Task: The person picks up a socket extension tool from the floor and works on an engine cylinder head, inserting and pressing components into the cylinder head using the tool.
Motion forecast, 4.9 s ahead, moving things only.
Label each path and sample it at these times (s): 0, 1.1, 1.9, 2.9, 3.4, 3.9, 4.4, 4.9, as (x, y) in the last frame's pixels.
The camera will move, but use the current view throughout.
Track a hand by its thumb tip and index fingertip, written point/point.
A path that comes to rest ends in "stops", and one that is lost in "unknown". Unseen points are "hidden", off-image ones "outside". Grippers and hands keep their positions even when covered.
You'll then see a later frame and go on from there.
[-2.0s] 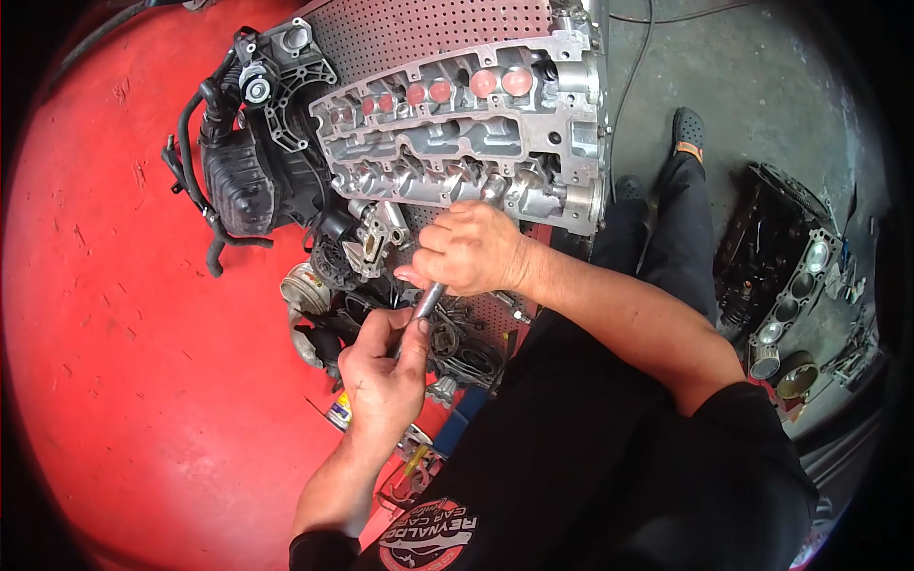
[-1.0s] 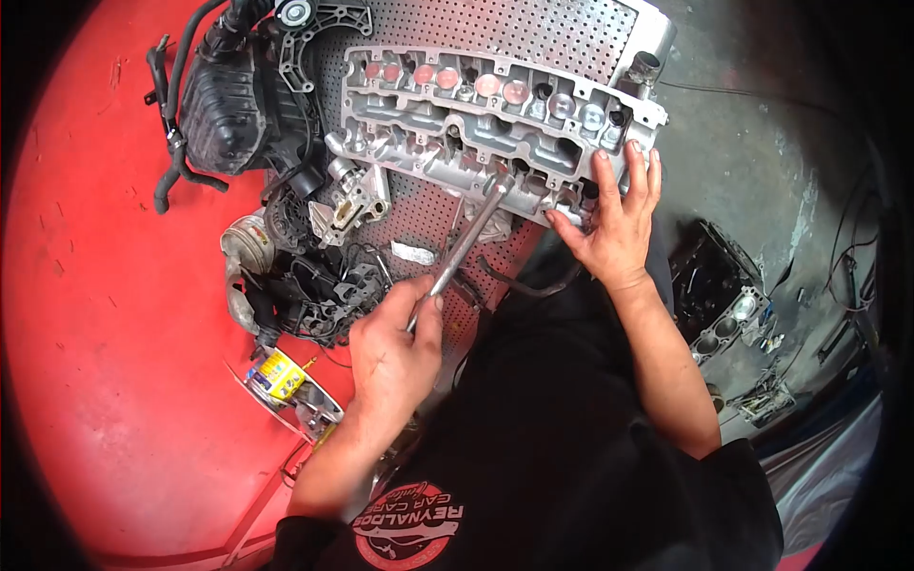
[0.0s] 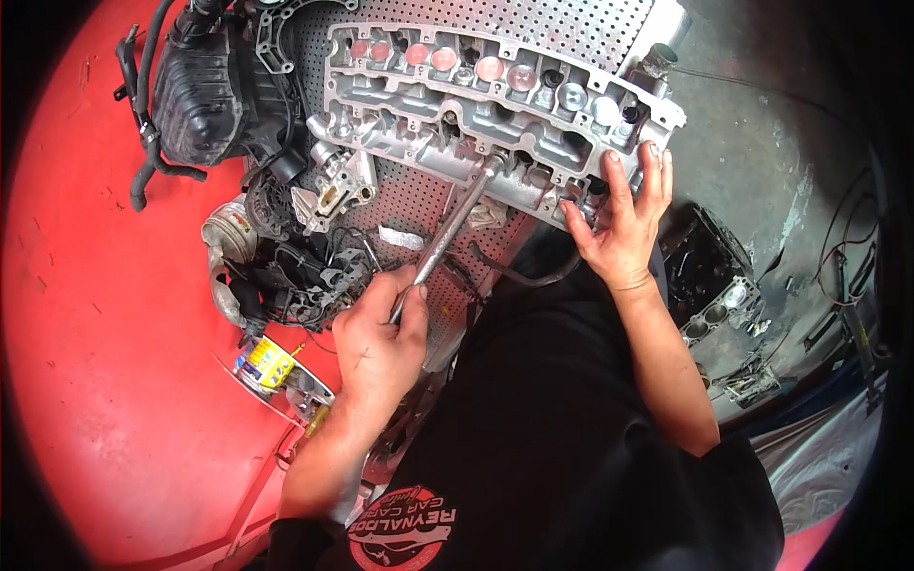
left hand: (415, 288)/(410, 275) (427, 284)/(418, 276) (421, 288)/(412, 278) (417, 290)/(409, 282) (417, 291)/(409, 283) (416, 300)/(407, 293) (423, 293)/(412, 287) (422, 292)/(412, 288)

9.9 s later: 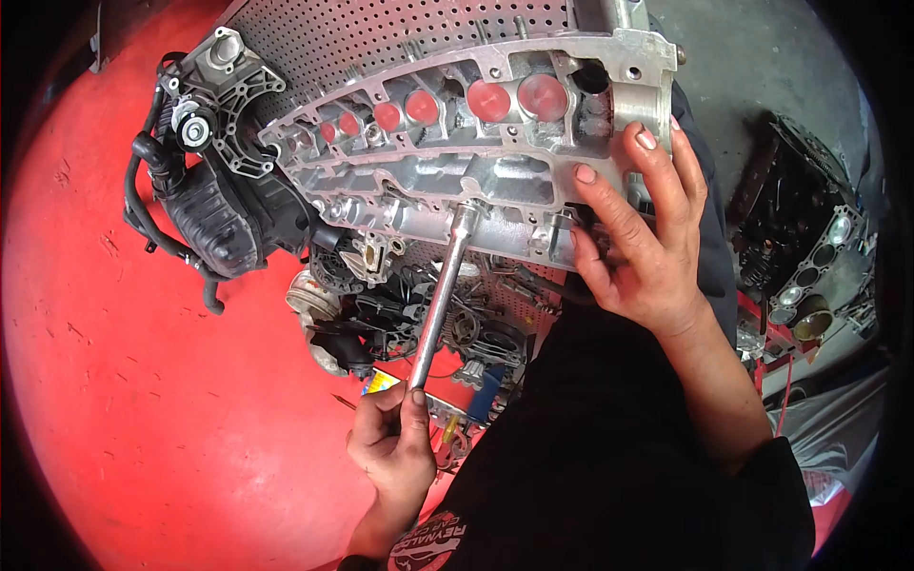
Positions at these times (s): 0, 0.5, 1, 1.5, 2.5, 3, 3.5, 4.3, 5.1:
long chrome socket extension tool: (438, 305) (438, 305) (436, 307) (432, 313) (429, 314) (430, 314) (474, 338) stops
left hand: (411, 391)/(413, 395) (410, 392)/(409, 394) (408, 391)/(409, 396) (411, 391)/(406, 393) (407, 390)/(403, 390) (406, 389)/(405, 391) (450, 416)/(434, 414) stops

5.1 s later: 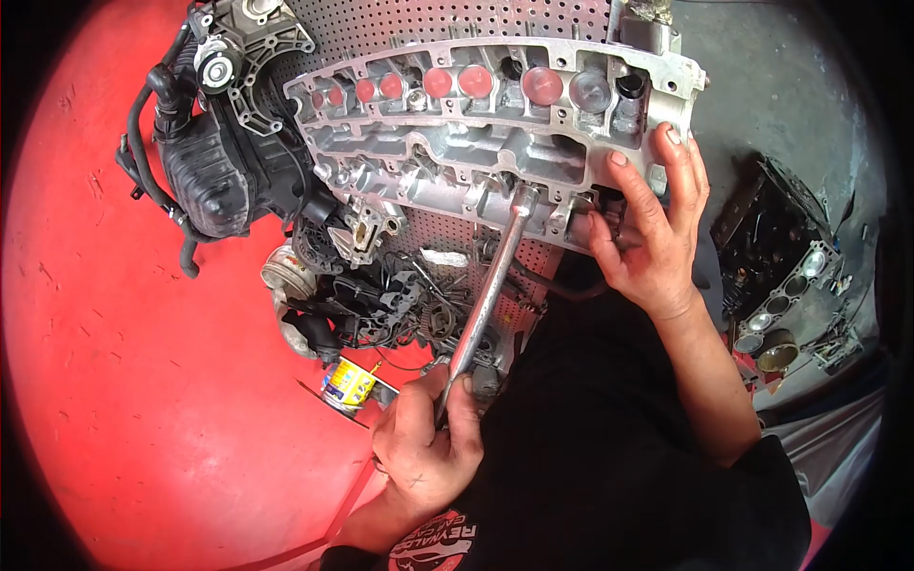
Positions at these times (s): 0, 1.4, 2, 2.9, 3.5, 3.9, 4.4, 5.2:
long chrome socket extension tool: (487, 301) (472, 305) (448, 292) (439, 290) (388, 298) (401, 279) (409, 273) (397, 281)
left hand: (462, 383)/(446, 379) (450, 385)/(432, 380) (431, 363)/(417, 361) (419, 355)/(405, 356) (373, 359)/(362, 359) (385, 339)/(373, 337) stops

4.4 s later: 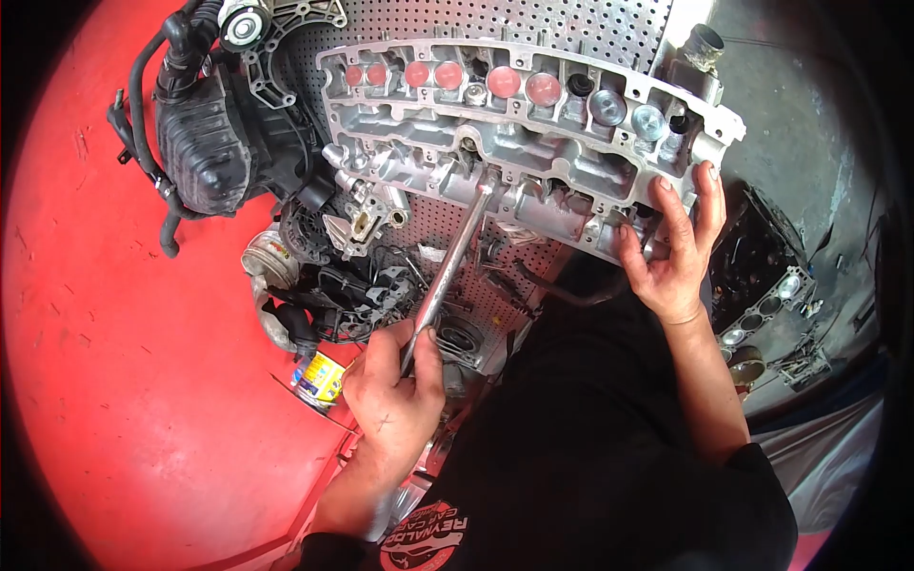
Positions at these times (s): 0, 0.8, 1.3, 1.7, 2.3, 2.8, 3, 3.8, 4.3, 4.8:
long chrome socket extension tool: (450, 267) (439, 274) (405, 264) (403, 256) (407, 246) (412, 238) (411, 236) (409, 239) (383, 256) (376, 232)
left hand: (425, 334)/(412, 333) (419, 331)/(406, 330) (391, 314)/(377, 317) (384, 307)/(370, 311) (377, 312)/(368, 287) (375, 309)/(366, 303) (374, 312)/(368, 304) (367, 312)/(364, 305) (346, 328)/(342, 316) (346, 299)/(339, 289)

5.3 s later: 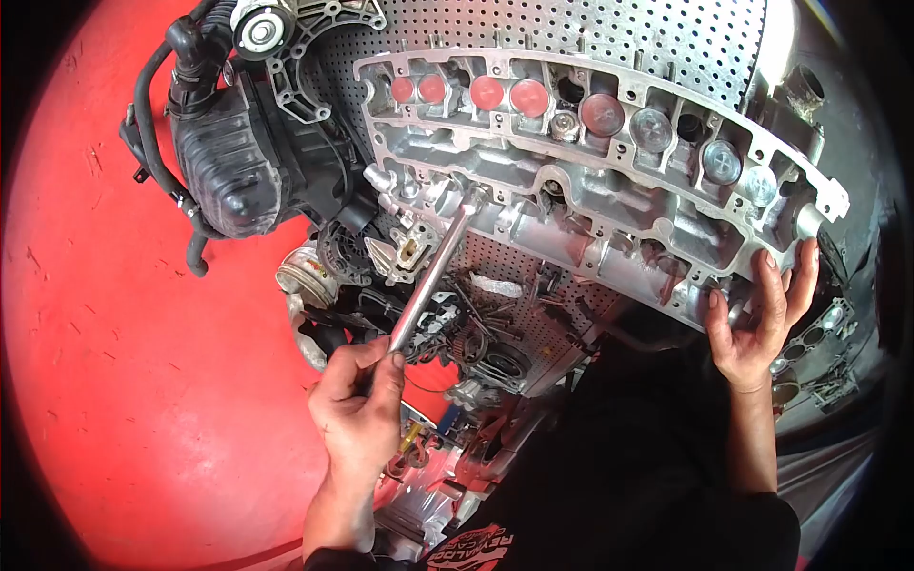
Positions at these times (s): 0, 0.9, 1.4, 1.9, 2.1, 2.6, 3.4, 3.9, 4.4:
long chrome socket extension tool: (431, 277) (425, 286) (402, 269) (402, 268) (404, 268) (411, 266) (407, 263) (400, 265) (366, 252)
left hand: (391, 355)/(385, 348) (395, 359)/(387, 351) (371, 341)/(366, 333) (371, 336)/(368, 330) (374, 338)/(371, 333) (376, 340)/(372, 334) (368, 337)/(366, 333) (360, 337)/(357, 334) (337, 317)/(336, 315)

